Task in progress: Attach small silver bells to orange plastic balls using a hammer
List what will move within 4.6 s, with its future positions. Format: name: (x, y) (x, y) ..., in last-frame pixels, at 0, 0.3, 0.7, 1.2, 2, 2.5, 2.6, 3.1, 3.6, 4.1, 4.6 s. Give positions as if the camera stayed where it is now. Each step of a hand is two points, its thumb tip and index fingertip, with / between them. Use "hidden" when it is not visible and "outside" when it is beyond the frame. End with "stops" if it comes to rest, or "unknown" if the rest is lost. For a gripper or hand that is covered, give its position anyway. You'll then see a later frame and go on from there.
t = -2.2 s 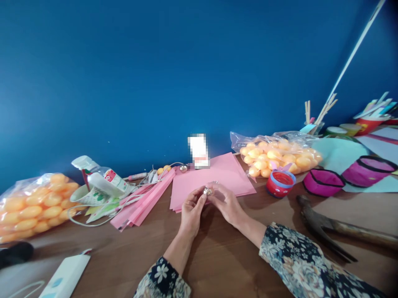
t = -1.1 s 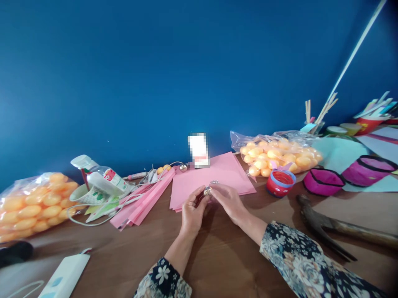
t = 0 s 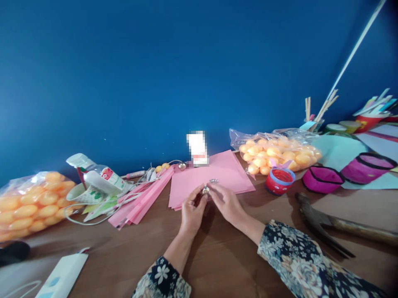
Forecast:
left hand: (207, 196)/(204, 186) (208, 195)/(204, 185) (208, 195)/(205, 186) (207, 196)/(203, 186) (205, 193)/(203, 188) (204, 194)/(203, 187) (205, 194)/(203, 187) (205, 192)/(203, 185) (205, 192)/(205, 185) (210, 189)/(208, 179) (210, 192)/(209, 180)
right hand: (211, 191)/(206, 184) (213, 192)/(205, 184) (214, 192)/(205, 184) (213, 191)/(206, 184) (211, 192)/(204, 187) (211, 191)/(205, 186) (210, 191)/(205, 186) (207, 190)/(203, 187) (206, 190)/(203, 186) (214, 184)/(207, 180) (213, 184)/(204, 180)

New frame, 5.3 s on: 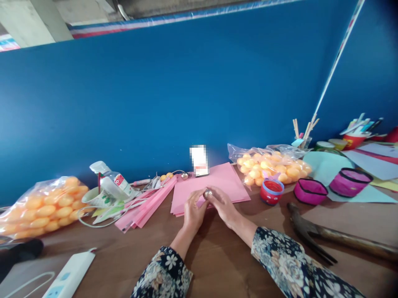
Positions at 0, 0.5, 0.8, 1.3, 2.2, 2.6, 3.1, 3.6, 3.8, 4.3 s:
right hand: (209, 194)/(206, 188) (209, 194)/(204, 189) (209, 194)/(206, 190) (212, 192)/(210, 188) (213, 193)/(209, 190) (214, 193)/(208, 193) stops

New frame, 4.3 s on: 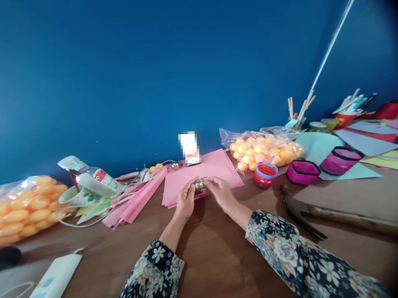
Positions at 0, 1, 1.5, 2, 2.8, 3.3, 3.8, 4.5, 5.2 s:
orange ball with silver bells: (199, 185) (186, 186) (192, 186) (193, 186) (198, 180) stops
left hand: (195, 184)/(198, 176) (183, 179)/(189, 178) (185, 179)/(193, 180) unknown

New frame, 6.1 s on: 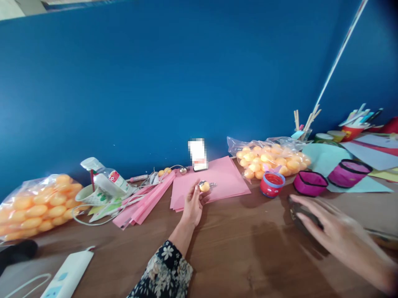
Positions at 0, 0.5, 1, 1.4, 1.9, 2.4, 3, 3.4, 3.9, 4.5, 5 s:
orange ball with silver bells: (205, 187) (204, 189) (210, 191) (210, 194) (210, 192) (210, 190) (207, 191) (208, 190) (208, 193) (209, 191) (208, 188)
claw hammer with wooden handle: (305, 215) (282, 214) (258, 214) (238, 213) (253, 226) (255, 226) (253, 227) (253, 228) (251, 230) (252, 230) (252, 227)
left hand: (199, 187)/(199, 180) (207, 192)/(202, 182) (215, 196)/(210, 183) (217, 197)/(214, 187) (215, 195)/(210, 184) (212, 195)/(208, 183) (210, 194)/(206, 186) (211, 194)/(208, 183) (211, 195)/(208, 186) (210, 193)/(208, 185) (208, 192)/(207, 182)

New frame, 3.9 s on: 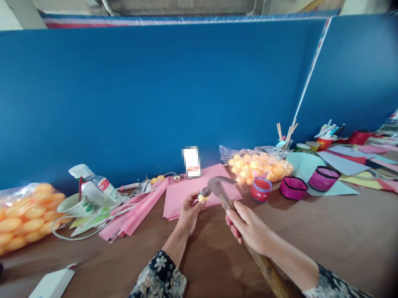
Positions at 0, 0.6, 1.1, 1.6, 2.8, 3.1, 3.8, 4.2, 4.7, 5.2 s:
orange ball with silver bells: (202, 199) (203, 197) (202, 194) (203, 195) (201, 195) (199, 194) (193, 191) (189, 200) (190, 200) (193, 201)
claw hammer with wooden handle: (243, 229) (243, 229) (244, 225) (244, 227) (314, 235) (317, 230) (341, 240) stops
left hand: (205, 201)/(202, 192) (204, 199)/(203, 191) (202, 198)/(201, 188) (202, 198)/(203, 192) (199, 196)/(200, 191) (198, 196)/(199, 191) (193, 193)/(192, 190) (190, 202)/(187, 195) (191, 202)/(188, 194) (192, 203)/(190, 195)
right hand: (226, 209)/(231, 219) (228, 208)/(232, 217) (229, 207)/(232, 217) (228, 207)/(232, 216) (319, 243)/(308, 229) (321, 237)/(311, 226) (268, 219)/(257, 208) (204, 198)/(202, 200) stops

